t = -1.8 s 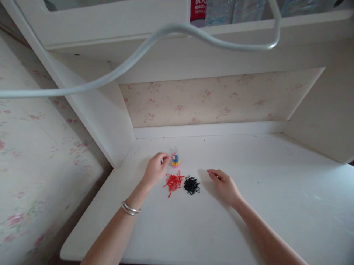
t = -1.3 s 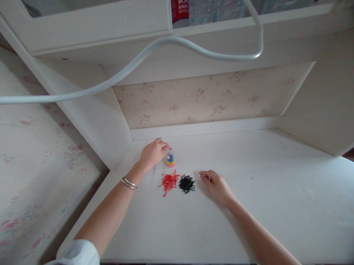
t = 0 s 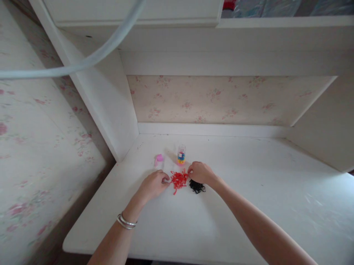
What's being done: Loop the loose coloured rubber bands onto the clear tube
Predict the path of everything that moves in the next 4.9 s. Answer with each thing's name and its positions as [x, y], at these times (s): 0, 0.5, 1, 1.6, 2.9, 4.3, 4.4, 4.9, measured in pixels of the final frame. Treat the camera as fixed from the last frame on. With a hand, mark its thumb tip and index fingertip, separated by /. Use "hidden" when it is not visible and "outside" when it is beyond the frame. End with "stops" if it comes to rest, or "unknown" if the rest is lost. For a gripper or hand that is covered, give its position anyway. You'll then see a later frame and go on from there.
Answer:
red rubber band: [186, 174] [187, 168] [183, 144] [182, 146] hidden hidden hidden hidden
red rubber band: hidden [168, 175] [169, 172] [168, 171] [181, 147] hidden hidden hidden
left hand: [167, 182]/[169, 182] [166, 174]/[167, 177] [166, 170]/[167, 172] [165, 169]/[166, 170] [180, 146]/[181, 147] [172, 190]/[172, 194] [172, 189]/[173, 193] [171, 182]/[174, 182]
right hand: [191, 174]/[189, 175] [190, 166]/[189, 170] [187, 144]/[186, 146] [186, 145]/[183, 147] [213, 172]/[208, 173] [186, 168]/[184, 171] [187, 168]/[185, 171] [188, 168]/[184, 167]

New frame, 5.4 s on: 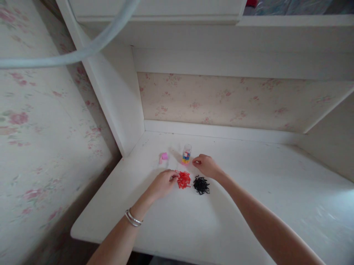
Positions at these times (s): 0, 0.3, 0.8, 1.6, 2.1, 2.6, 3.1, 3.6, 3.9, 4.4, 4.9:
red rubber band: [192, 162] [191, 142] [189, 144] hidden hidden hidden hidden hidden hidden hidden hidden
red rubber band: [178, 177] [179, 176] [179, 176] [187, 152] [192, 146] hidden hidden hidden hidden hidden hidden
red rubber band: hidden hidden hidden hidden hidden hidden hidden hidden [190, 178] [190, 144] [190, 145]
left hand: [177, 177]/[180, 176] [178, 176]/[181, 177] [178, 175]/[180, 177] [186, 152]/[184, 151] [190, 144]/[190, 144] [190, 142]/[189, 146] [184, 172]/[183, 173] [182, 185]/[182, 185] [179, 180]/[180, 184] [176, 173]/[177, 177] [176, 172]/[177, 175]
right hand: [196, 162]/[194, 163] [193, 142]/[193, 142] [191, 142]/[189, 142] [226, 174]/[221, 174] [226, 175]/[220, 176] [226, 175]/[221, 177] [217, 175]/[213, 177] [191, 185]/[190, 188] [193, 179]/[191, 183] [192, 144]/[191, 145] [192, 143]/[190, 144]

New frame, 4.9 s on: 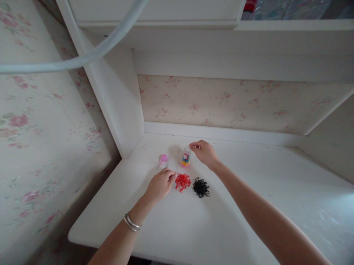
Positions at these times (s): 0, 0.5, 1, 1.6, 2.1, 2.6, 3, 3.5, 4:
red rubber band: [178, 175] [178, 167] [189, 149] hidden hidden hidden hidden hidden hidden
red rubber band: hidden hidden hidden hidden hidden [186, 184] [192, 160] [188, 147] hidden
left hand: [175, 175]/[176, 178] [176, 164]/[177, 166] [189, 147]/[189, 148] [180, 171]/[180, 173] [173, 188]/[176, 188] [175, 184]/[176, 189] [173, 177]/[175, 179] stops
right hand: [192, 146]/[190, 147] [222, 176]/[219, 178] [229, 186]/[223, 187] [224, 186]/[218, 187] [182, 193]/[183, 188] [187, 186]/[187, 190] [197, 160]/[193, 160] [191, 147]/[188, 146] [208, 162]/[204, 163]

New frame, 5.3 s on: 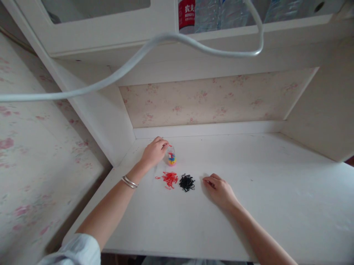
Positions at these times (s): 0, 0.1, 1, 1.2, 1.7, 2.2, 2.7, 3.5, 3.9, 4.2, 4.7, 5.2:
red rubber band: hidden hidden hidden hidden [163, 186] [170, 146] [168, 147] hidden hidden hidden hidden hidden
red rubber band: [158, 177] [158, 177] [158, 177] [158, 177] [155, 177] [153, 175] [154, 174] [165, 149] [169, 147] hidden hidden hidden
left hand: [167, 145]/[169, 146] [167, 146]/[170, 147] [159, 164]/[162, 164] [156, 174]/[158, 173] [154, 179]/[156, 178] [152, 175]/[154, 176] [152, 174]/[155, 175] [164, 149]/[165, 150] [168, 146]/[169, 147] [163, 146]/[166, 147] [160, 175]/[164, 175] [160, 177]/[162, 177]
right hand: [206, 181]/[203, 183] [207, 181]/[203, 183] [203, 181]/[200, 183] [186, 189]/[183, 189] [165, 186]/[167, 189] [173, 146]/[174, 147] [171, 146]/[170, 145] [208, 173]/[206, 174] [208, 174]/[206, 175] [208, 175]/[206, 175] [184, 183]/[183, 184] [170, 185]/[169, 186]

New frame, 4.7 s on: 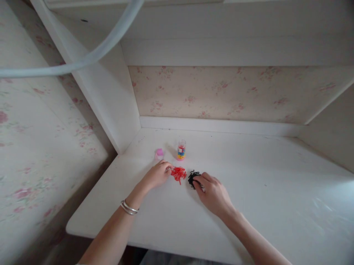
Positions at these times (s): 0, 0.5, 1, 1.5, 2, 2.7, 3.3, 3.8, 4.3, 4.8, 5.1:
red rubber band: hidden [178, 180] [187, 148] [183, 142] hidden hidden hidden hidden hidden hidden hidden
red rubber band: hidden [170, 169] [170, 167] [170, 167] [173, 156] [183, 143] hidden hidden hidden hidden hidden
red rubber band: hidden hidden hidden hidden hidden hidden hidden hidden [175, 177] [182, 162] [179, 164]
left hand: [170, 170]/[173, 169] [169, 171]/[170, 171] [168, 167]/[168, 168] [167, 165]/[167, 167] [170, 153]/[170, 157] [183, 141]/[182, 142] [171, 167]/[172, 168] [168, 174]/[171, 174] [171, 174]/[171, 176] [169, 170]/[170, 170] [168, 169]/[169, 170]
right hand: [197, 182]/[194, 181] [181, 182]/[180, 183] [192, 150]/[189, 152] [185, 142]/[184, 144] [216, 173]/[212, 176] [215, 178]/[211, 181] [207, 177]/[203, 178] [175, 182]/[175, 181] [179, 178]/[178, 182] [185, 161]/[182, 163] [179, 165]/[177, 168]

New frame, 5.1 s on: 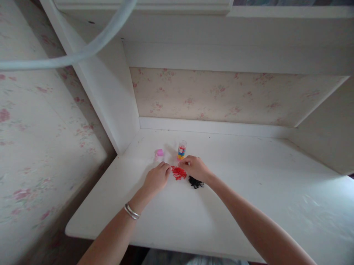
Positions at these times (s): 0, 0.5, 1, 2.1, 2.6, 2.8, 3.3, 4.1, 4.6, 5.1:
red rubber band: [180, 163] [179, 160] [186, 141] hidden hidden hidden hidden hidden hidden hidden
red rubber band: [172, 168] [175, 170] [173, 168] [171, 155] [183, 142] [184, 142] hidden hidden hidden hidden
left hand: [170, 169]/[170, 170] [174, 172]/[176, 170] [172, 174]/[173, 175] [170, 153]/[170, 155] [182, 140]/[181, 142] [184, 141]/[183, 143] [176, 141]/[177, 143] [174, 174]/[175, 176] [173, 175]/[174, 176] [175, 179]/[177, 176]
right hand: [181, 164]/[179, 168] [180, 161]/[179, 167] [188, 139]/[186, 141] [224, 171]/[220, 171] [226, 174]/[220, 175] [227, 175]/[220, 175] [226, 175]/[221, 175] [181, 180]/[182, 179] [184, 175]/[184, 180] [179, 177]/[177, 179]

